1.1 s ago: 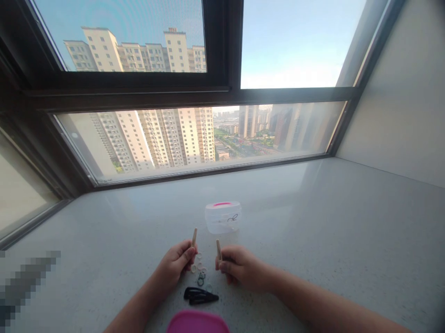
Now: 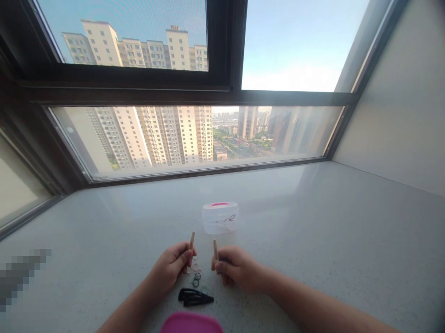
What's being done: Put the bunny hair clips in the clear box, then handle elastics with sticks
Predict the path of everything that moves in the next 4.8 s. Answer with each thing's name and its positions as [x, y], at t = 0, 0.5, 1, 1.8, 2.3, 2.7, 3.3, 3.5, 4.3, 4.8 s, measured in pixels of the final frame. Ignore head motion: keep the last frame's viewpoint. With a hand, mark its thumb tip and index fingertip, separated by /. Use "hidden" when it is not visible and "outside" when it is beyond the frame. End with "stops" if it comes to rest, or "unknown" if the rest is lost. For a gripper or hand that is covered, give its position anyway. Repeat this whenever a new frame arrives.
left hand: [194, 251]/[197, 258] [194, 246]/[194, 255] [194, 245]/[193, 254] [194, 247]/[195, 255] [195, 250]/[194, 259] [193, 247]/[195, 249] [195, 252]/[194, 247] [196, 251]/[195, 249] [196, 251]/[196, 256] [194, 247]/[193, 261]
right hand: [218, 269]/[218, 274] [217, 263]/[216, 268] [216, 257]/[217, 264] [217, 262]/[217, 268] [215, 271]/[217, 268] [217, 259]/[214, 270] [219, 262]/[222, 274] [219, 263]/[221, 276] [219, 260]/[223, 274] [219, 258]/[227, 272]

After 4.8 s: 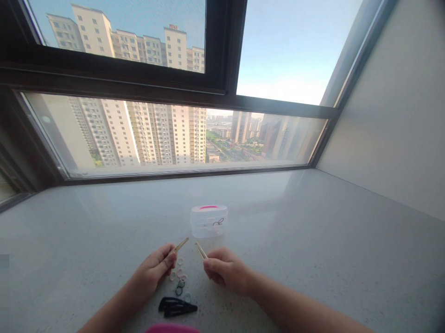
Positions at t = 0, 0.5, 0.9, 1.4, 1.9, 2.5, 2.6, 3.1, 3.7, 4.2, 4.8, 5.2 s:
slim beige hair clip: [179, 247] [177, 251] [176, 252] [172, 244] [172, 240] [170, 240] [170, 240] [171, 240] [170, 241] [169, 242] [174, 246] [176, 245]
left hand: [179, 252]/[176, 267] [176, 247]/[169, 272] [173, 244]/[165, 275] [171, 248]/[170, 257] [173, 247]/[178, 247] [176, 247]/[176, 249] [176, 246]/[175, 247] [177, 248]/[177, 255] [177, 248]/[176, 264] [177, 246]/[174, 265] [173, 247]/[169, 269] [173, 247]/[165, 272]

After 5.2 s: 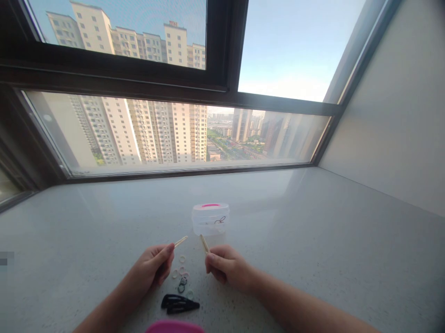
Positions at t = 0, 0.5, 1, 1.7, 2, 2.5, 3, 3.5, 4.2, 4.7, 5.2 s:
left hand: [175, 244]/[168, 269] [175, 243]/[171, 261] [175, 243]/[172, 259] [175, 245]/[173, 262] [176, 245]/[174, 261] [176, 246]/[174, 262] stops

